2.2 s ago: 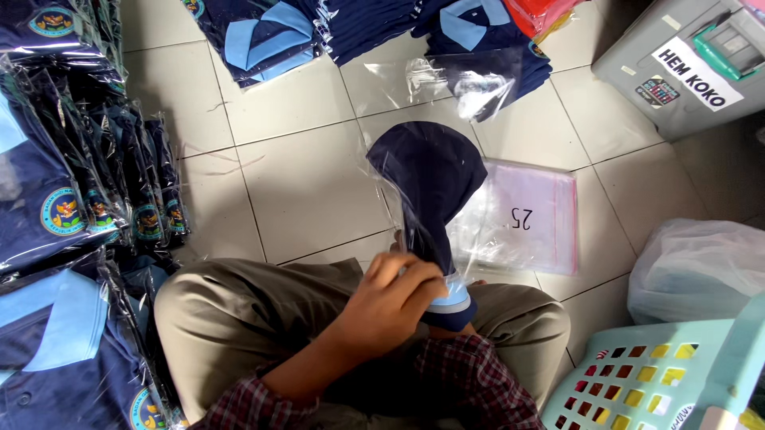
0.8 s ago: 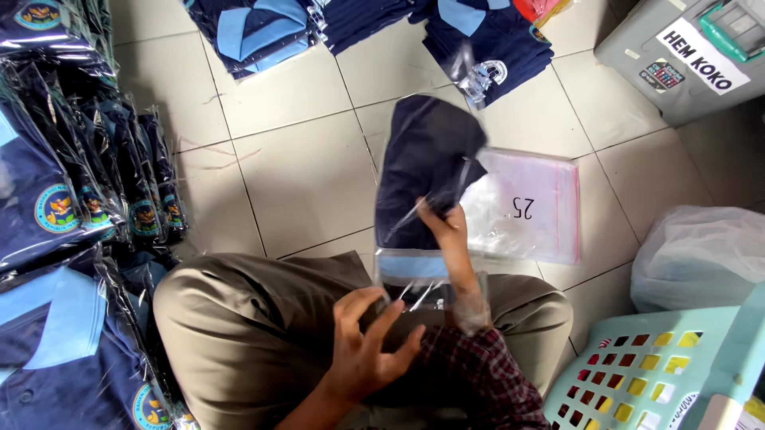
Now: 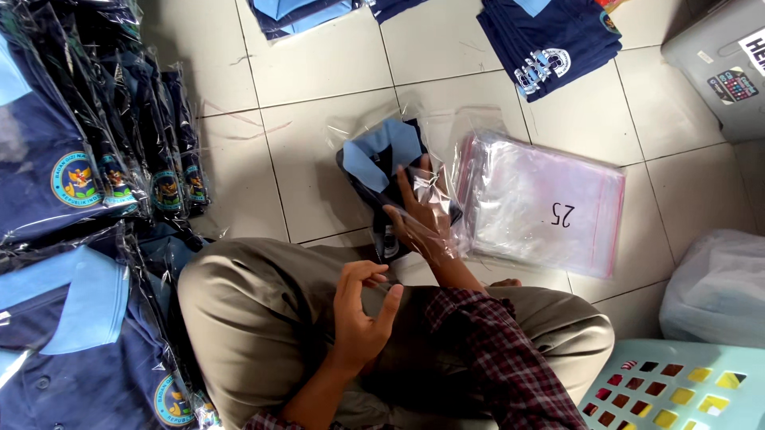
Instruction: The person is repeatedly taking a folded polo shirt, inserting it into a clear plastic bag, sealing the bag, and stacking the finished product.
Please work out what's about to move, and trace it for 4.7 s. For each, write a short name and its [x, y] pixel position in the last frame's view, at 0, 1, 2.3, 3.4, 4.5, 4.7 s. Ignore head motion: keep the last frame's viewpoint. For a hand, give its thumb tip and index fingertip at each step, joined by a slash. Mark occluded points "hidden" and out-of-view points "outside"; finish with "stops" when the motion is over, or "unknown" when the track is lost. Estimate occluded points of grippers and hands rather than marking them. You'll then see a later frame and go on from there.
folded navy polo shirt with light blue collar: [394, 185] [408, 189] [426, 190] [427, 201] [435, 236] [440, 248]
clear plastic bag: [397, 185] [408, 189] [430, 191] [427, 201] [435, 228] [440, 239]
left hand: [396, 287]/[387, 269] [418, 291]/[413, 280] [436, 272]/[440, 267] [414, 252]/[389, 232] [390, 216]/[375, 210] [391, 226]/[375, 221]
right hand: [384, 206]/[402, 165] [378, 243]/[380, 209] [423, 213]/[462, 190] [474, 224]/[489, 217] [506, 221]/[503, 212] [519, 231]/[511, 230]

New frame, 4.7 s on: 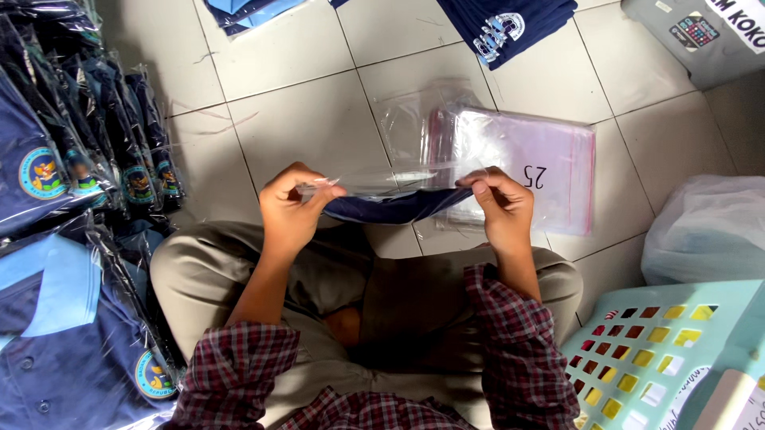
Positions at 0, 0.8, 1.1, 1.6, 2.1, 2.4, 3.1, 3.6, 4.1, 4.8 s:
folded navy polo shirt with light blue collar: [397, 205] [382, 257] [375, 253] [373, 252] [383, 251] [379, 249] [384, 240] [378, 241] [389, 252] [377, 246]
clear plastic bag: [397, 197] [382, 259] [375, 255] [372, 254] [383, 252] [379, 251] [384, 240] [378, 241] [389, 254] [377, 246]
thin adhesive backing strip: hidden hidden hidden hidden hidden hidden hidden [408, 276] [388, 258] [367, 244]
left hand: [347, 188]/[330, 185] [345, 271]/[342, 270] [409, 297]/[419, 287] [412, 293]/[407, 293] [393, 273]/[389, 275] [409, 287]/[404, 288] [415, 271]/[408, 277] [416, 279]/[414, 281] [361, 234]/[366, 238] [258, 150]/[266, 138]
right hand: [473, 182]/[466, 183] [438, 283]/[437, 279] [422, 289]/[423, 286] [413, 290]/[411, 296] [413, 287]/[410, 293] [413, 283]/[413, 290] [414, 284]/[409, 283] [418, 280]/[416, 281] [435, 276]/[427, 270] [465, 254]/[460, 252]

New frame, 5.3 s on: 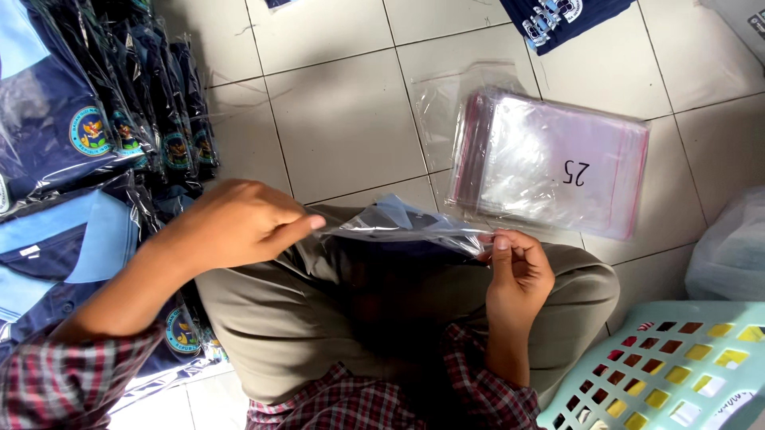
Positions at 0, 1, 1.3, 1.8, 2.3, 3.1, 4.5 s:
folded navy polo shirt with light blue collar: [404, 229] [440, 168] [444, 147] [452, 153] [452, 152] [452, 148] [450, 141]
clear plastic bag: [404, 229] [438, 153] [445, 134] [454, 142] [454, 143] [454, 139] [451, 136]
thin adhesive backing strip: [341, 229] [278, 98] [270, 93] [268, 96] [262, 91] hidden hidden
left hand: [313, 217]/[266, 239] [281, 132]/[280, 131] [247, 86]/[254, 75] [240, 89]/[253, 92] [251, 83]/[252, 58] [249, 67]/[209, 30] [414, 73]/[418, 71]
right hand: [501, 239]/[498, 233] [530, 88]/[523, 88] [531, 77]/[524, 78] [526, 87]/[528, 86] [528, 86]/[532, 89] [528, 83]/[530, 84] [521, 87]/[523, 88]

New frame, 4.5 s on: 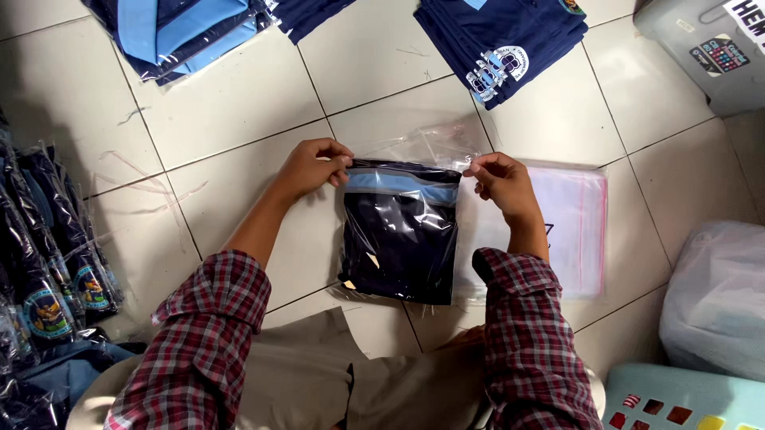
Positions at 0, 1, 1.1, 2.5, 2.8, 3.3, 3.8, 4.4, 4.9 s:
folded navy polo shirt with light blue collar: [399, 233] [396, 233] [396, 233] [396, 235] [396, 234] [395, 244] [397, 246] [394, 260] [394, 260]
clear plastic bag: [399, 227] [396, 227] [396, 226] [396, 235] [396, 234] [395, 244] [397, 246] [394, 260] [394, 260]
left hand: [346, 159]/[351, 154] [345, 154]/[344, 156] [344, 154]/[344, 154] [385, 181]/[379, 178] [382, 180]/[379, 178] [364, 205]/[362, 205] [348, 196]/[341, 204] [337, 235]/[338, 232] [333, 235]/[339, 229]
right hand: [470, 164]/[472, 164] [472, 153]/[463, 160] [469, 152]/[463, 159] [418, 187]/[421, 181] [419, 192]/[416, 188] [429, 205]/[422, 203] [442, 200]/[430, 200] [428, 235]/[427, 216] [452, 210]/[450, 207]

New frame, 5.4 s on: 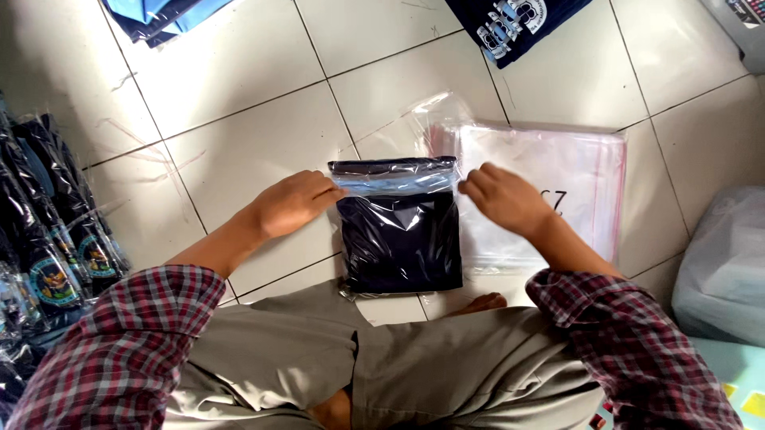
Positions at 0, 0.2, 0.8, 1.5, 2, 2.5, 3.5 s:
folded navy polo shirt with light blue collar: [398, 227] [399, 236] [395, 240] [398, 237] [400, 239] [397, 245] [361, 347]
clear plastic bag: [398, 227] [399, 236] [395, 240] [398, 237] [400, 239] [397, 245] [361, 347]
left hand: [334, 202]/[333, 199] [336, 212]/[333, 214] [396, 252]/[395, 198] [400, 256]/[397, 190] [385, 249]/[377, 193] [354, 194]/[337, 181] [298, 299]/[311, 270]
right hand: [465, 192]/[469, 191] [458, 206]/[460, 207] [401, 237]/[400, 194] [388, 241]/[394, 186] [399, 243]/[396, 196] [438, 181]/[453, 164] [442, 257]/[451, 240]

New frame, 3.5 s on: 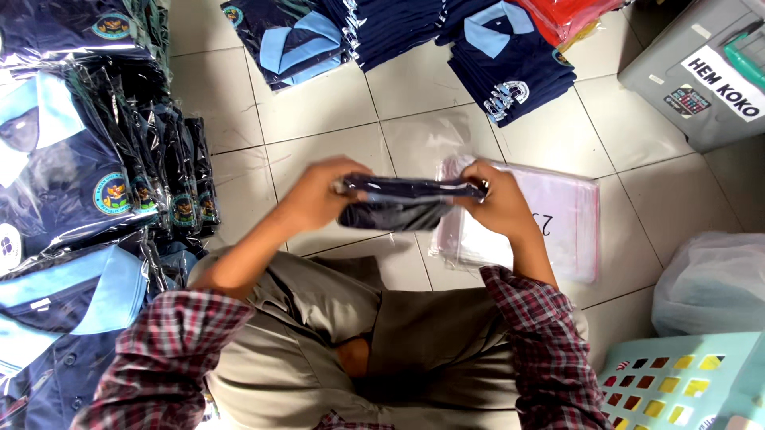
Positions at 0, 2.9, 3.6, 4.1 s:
folded navy polo shirt with light blue collar: [404, 201] [76, 333] stops
clear plastic bag: [404, 201] [76, 333] stops
clear plastic bag: hidden [435, 203] [446, 171] [386, 226]
left hand: [364, 197]/[376, 176] [223, 254]/[201, 239] [366, 192]/[368, 179] [373, 207]/[370, 188]
right hand: [452, 200]/[458, 184] [505, 237]/[500, 227] [611, 179]/[605, 181] [395, 212]/[407, 197]

